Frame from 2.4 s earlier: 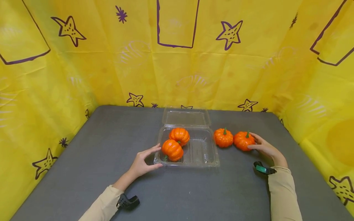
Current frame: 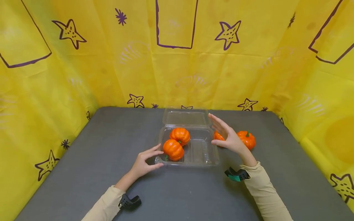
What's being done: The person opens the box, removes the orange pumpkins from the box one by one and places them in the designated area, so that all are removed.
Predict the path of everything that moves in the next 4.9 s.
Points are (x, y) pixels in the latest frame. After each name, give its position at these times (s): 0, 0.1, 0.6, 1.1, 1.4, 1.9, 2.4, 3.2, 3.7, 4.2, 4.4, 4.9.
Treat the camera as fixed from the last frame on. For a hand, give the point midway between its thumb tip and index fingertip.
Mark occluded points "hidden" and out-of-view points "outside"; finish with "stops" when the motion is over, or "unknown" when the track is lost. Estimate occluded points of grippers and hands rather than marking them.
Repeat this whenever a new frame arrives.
right hand: (209, 128) (205, 129) (178, 137) (173, 145) (172, 148) (171, 150) (172, 152) (172, 149) (174, 149) (177, 149) stops

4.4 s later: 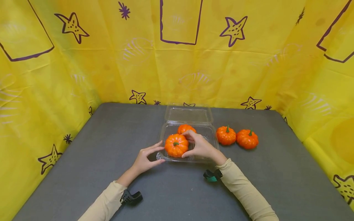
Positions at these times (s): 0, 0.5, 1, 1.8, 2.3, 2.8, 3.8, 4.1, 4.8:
small orange pumpkin: (176, 145) (178, 144) (181, 142) (183, 146) (186, 144) (196, 147) (217, 149) (221, 148) (230, 148)
right hand: (180, 146) (180, 144) (182, 142) (183, 144) (188, 142) (198, 145) (221, 148) (225, 147) (234, 147)

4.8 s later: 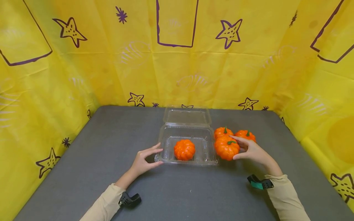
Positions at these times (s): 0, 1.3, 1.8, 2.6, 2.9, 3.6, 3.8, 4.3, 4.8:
small orange pumpkin: (227, 149) (230, 157) stops
right hand: (231, 148) (233, 156) (232, 156) (233, 152) (234, 145) (227, 142) (221, 142) (209, 142) (194, 142)

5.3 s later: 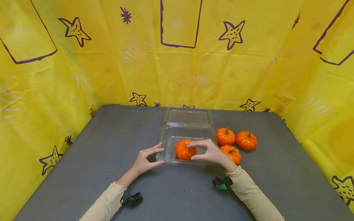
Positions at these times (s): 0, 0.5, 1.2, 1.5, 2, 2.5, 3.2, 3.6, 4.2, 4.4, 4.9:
small orange pumpkin: (185, 150) (186, 149) (188, 146) (187, 145) (185, 147) (187, 147) (190, 146) (190, 147) (197, 141) (202, 138) (213, 137)
right hand: (188, 154) (186, 153) (188, 148) (187, 147) (185, 148) (187, 148) (188, 147) (190, 147) (200, 141) (205, 137) (217, 135)

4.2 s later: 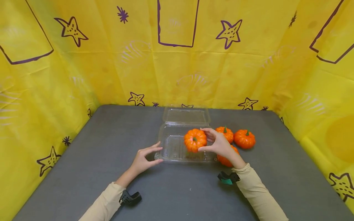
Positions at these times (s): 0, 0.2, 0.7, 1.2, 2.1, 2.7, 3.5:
small orange pumpkin: (195, 141) (200, 137) (211, 136) (226, 136) (246, 141) (250, 150) (252, 156)
right hand: (198, 140) (203, 137) (215, 134) (231, 134) (252, 141) (257, 151) (259, 155)

